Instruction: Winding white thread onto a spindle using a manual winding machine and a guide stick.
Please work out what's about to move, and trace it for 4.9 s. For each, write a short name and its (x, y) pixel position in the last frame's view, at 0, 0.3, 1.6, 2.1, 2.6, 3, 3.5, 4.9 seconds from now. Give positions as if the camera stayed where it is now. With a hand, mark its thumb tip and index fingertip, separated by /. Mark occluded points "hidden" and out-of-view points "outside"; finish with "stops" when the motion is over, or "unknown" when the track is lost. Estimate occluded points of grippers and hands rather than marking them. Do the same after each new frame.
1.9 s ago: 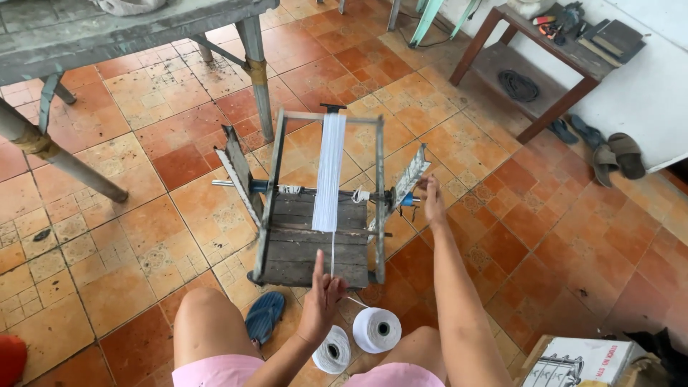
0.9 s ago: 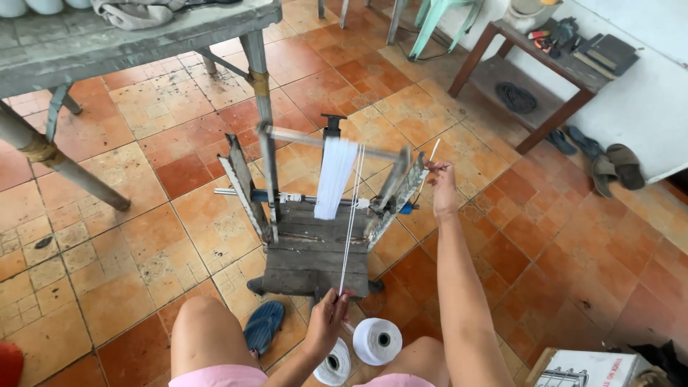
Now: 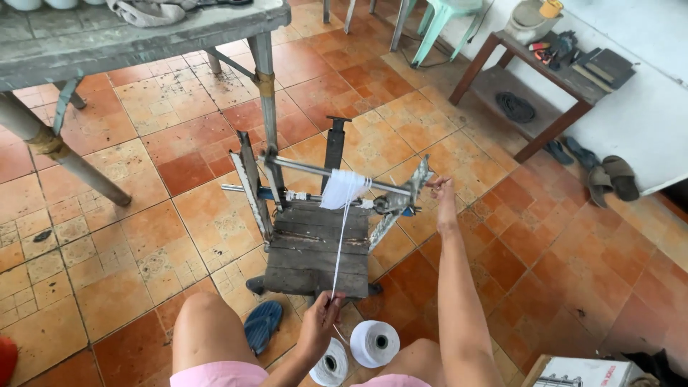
metal winding reel frame: (342, 191) (333, 219) (334, 207) (334, 221) (341, 193) (336, 180) (334, 204) (338, 179)
thin white crank stick: (433, 185) (391, 214) (388, 246) (424, 209) (451, 190) (432, 163) (412, 237) (433, 163)
white thread strand: (339, 256) (335, 285) (338, 292) (336, 298) (340, 262) (332, 265) (333, 289) (332, 270)
left hand: (338, 299)/(344, 299) (333, 302)/(340, 300) (335, 320)/(343, 318) (333, 314)/(339, 326) (333, 307)/(340, 318) (329, 304)/(336, 314) (333, 315)/(339, 326) (329, 308)/(336, 320)
right hand: (442, 183)/(437, 184) (415, 215)/(414, 200) (383, 243)/(384, 240) (426, 188)/(429, 194) (469, 176)/(469, 171) (427, 172)/(429, 169) (407, 244)/(412, 228) (423, 174)/(437, 163)

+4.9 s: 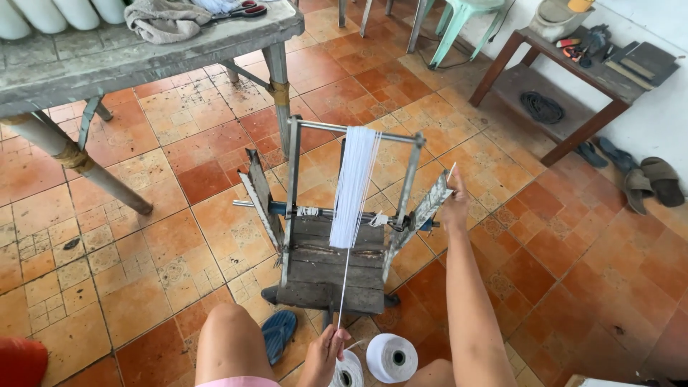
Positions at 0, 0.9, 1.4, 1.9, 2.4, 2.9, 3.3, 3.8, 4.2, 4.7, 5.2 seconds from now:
metal winding reel frame: (350, 191) (347, 230) (347, 234) (346, 223) (346, 219) (347, 238) (348, 191) (345, 228) (346, 237) (352, 201) (345, 212)
thin white crank stick: (450, 174) (421, 258) (439, 209) (384, 251) (386, 261) (463, 224) (462, 205) (429, 261) (448, 231) (460, 192) (440, 244)
white thread strand: (344, 288) (343, 322) (347, 310) (344, 310) (338, 311) (338, 326) (346, 296) (341, 326) (345, 325) (347, 284) (345, 298)
left hand: (340, 329)/(347, 341) (346, 340)/(351, 354) (344, 340)/(349, 351) (345, 338)/(351, 350) (347, 346)/(352, 359) (352, 355)/(358, 367) (348, 346)/(355, 359) (344, 350)/(351, 362) (345, 349)/(353, 361) (341, 341)/(350, 353) (347, 346)/(353, 360)
right hand: (440, 187)/(455, 175) (423, 257)/(418, 273) (450, 214)/(447, 200) (413, 258)/(403, 244) (385, 261)/(387, 256) (478, 210)/(463, 213) (471, 199)/(481, 194) (428, 276)/(429, 293) (451, 227)/(457, 243) (475, 170)/(467, 175) (453, 252)/(452, 254)

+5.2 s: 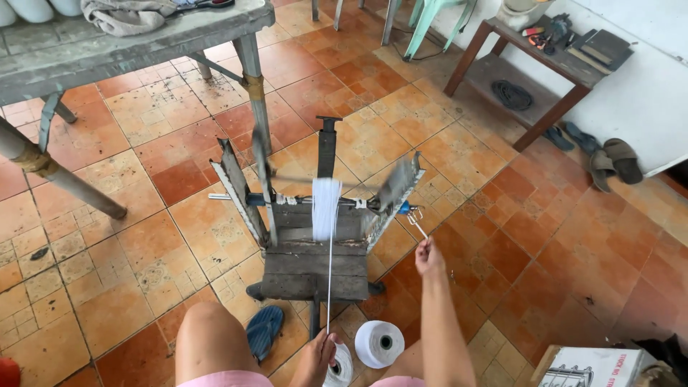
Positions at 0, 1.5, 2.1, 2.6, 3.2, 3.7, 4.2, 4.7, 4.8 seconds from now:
metal winding reel frame: (326, 204) (323, 203) (325, 220) (328, 186) (325, 223) (329, 183) (323, 219) (328, 185) (327, 181)
thin white crank stick: (420, 230) (431, 218) (418, 228) (435, 181) (441, 239) (433, 191) (437, 229) (439, 192) (440, 202)
white thread strand: (329, 287) (332, 281) (332, 315) (334, 277) (328, 315) (330, 285) (328, 314) (334, 275) (333, 281)
right hand: (433, 237)/(432, 239) (446, 223)/(444, 228) (423, 227)/(427, 232) (453, 160)/(444, 167) (463, 245)/(454, 246) (450, 178)/(448, 185) (463, 232)/(452, 235) (457, 173)/(451, 180) (459, 196)/(454, 197)

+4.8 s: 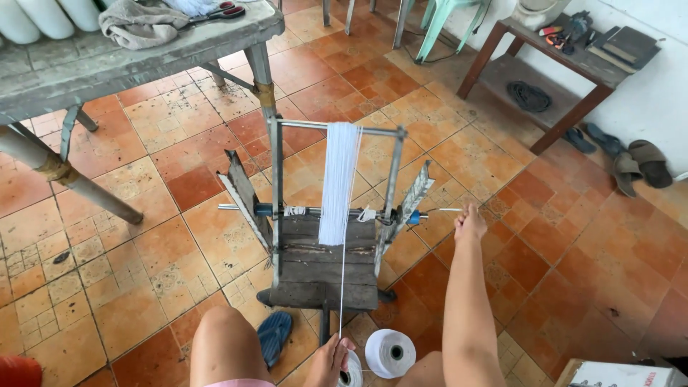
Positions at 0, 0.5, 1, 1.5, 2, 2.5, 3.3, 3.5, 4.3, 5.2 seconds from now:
metal winding reel frame: (337, 188) (334, 214) (336, 215) (332, 228) (343, 187) (334, 211) (334, 218) (336, 220) (338, 188) (335, 227)
thin white crank stick: (451, 210) (446, 197) (425, 247) (420, 238) (456, 212) (462, 224) (418, 259) (430, 252) (444, 189) (458, 204)
white thread strand: (342, 290) (342, 295) (337, 302) (338, 325) (343, 283) (344, 300) (343, 314) (342, 316) (344, 285) (341, 301)
right hand: (472, 203)/(466, 204) (471, 188)/(460, 196) (438, 263)/(432, 266) (425, 240)/(424, 235) (475, 207)/(472, 209) (485, 232)/(482, 238) (425, 278)/(424, 281) (443, 268)/(437, 264) (456, 177)/(464, 171) (480, 185)/(477, 192)

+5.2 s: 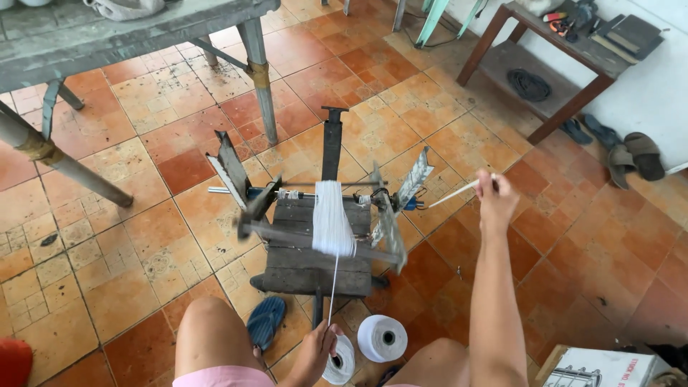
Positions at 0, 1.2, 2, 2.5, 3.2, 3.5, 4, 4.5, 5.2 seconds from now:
metal winding reel frame: (329, 215) (330, 215) (330, 216) (331, 176) (331, 208) (327, 213) (333, 175) (329, 215) (332, 196)
thin white crank stick: (455, 193) (441, 216) (435, 229) (438, 171) (418, 246) (429, 218) (442, 159) (407, 240) (418, 218)
white thread strand: (333, 290) (332, 287) (322, 314) (334, 272) (333, 304) (336, 306) (337, 275) (331, 299) (328, 284)
left hand: (334, 324)/(341, 337) (329, 322)/(337, 335) (341, 329)/(347, 340) (336, 320)/(342, 333) (337, 324)/(342, 338) (338, 322)/(346, 335) (338, 316)/(345, 329) (336, 301)/(343, 312) (331, 327)/(327, 345)
right hand: (478, 174)/(475, 182) (455, 208)/(452, 215) (451, 234)/(452, 233) (451, 146)/(451, 149) (415, 265)/(417, 277) (438, 220)/(435, 236) (439, 159)/(452, 151) (391, 262)/(394, 279) (410, 211)/(412, 205)

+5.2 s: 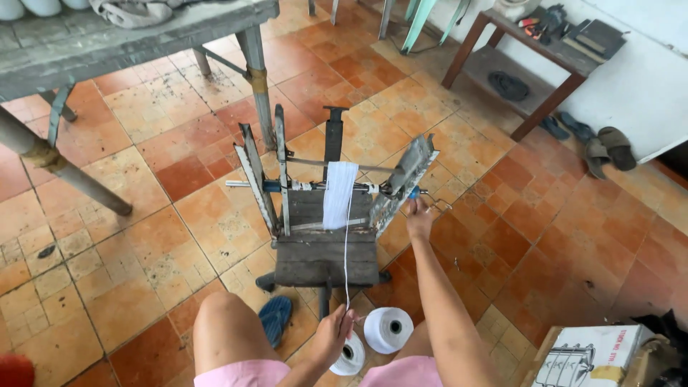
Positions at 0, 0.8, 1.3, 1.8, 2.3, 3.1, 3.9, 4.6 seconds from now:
metal winding reel frame: (339, 191) (340, 195) (339, 206) (355, 176) (345, 192) (353, 198) (339, 188) (342, 209)
thin white crank stick: (421, 209) (417, 227) (433, 214) (451, 166) (416, 211) (447, 161) (437, 178) (428, 194)
white thread strand: (346, 269) (356, 284) (358, 294) (360, 247) (353, 249) (361, 255) (349, 256) (355, 290)
left hand: (352, 308)/(348, 325) (361, 328)/(368, 333) (360, 314)/(368, 323) (349, 300)/(357, 311) (349, 302)/(348, 320) (352, 303)/(359, 314) (347, 306)/(353, 318) (354, 310)/(357, 323)
right hand: (414, 202)/(415, 197) (422, 242)/(411, 244) (444, 216)/(444, 223) (460, 143)/(466, 142) (413, 223)/(425, 215) (458, 138)/(458, 140) (403, 205)/(410, 211) (436, 196)/(431, 197)

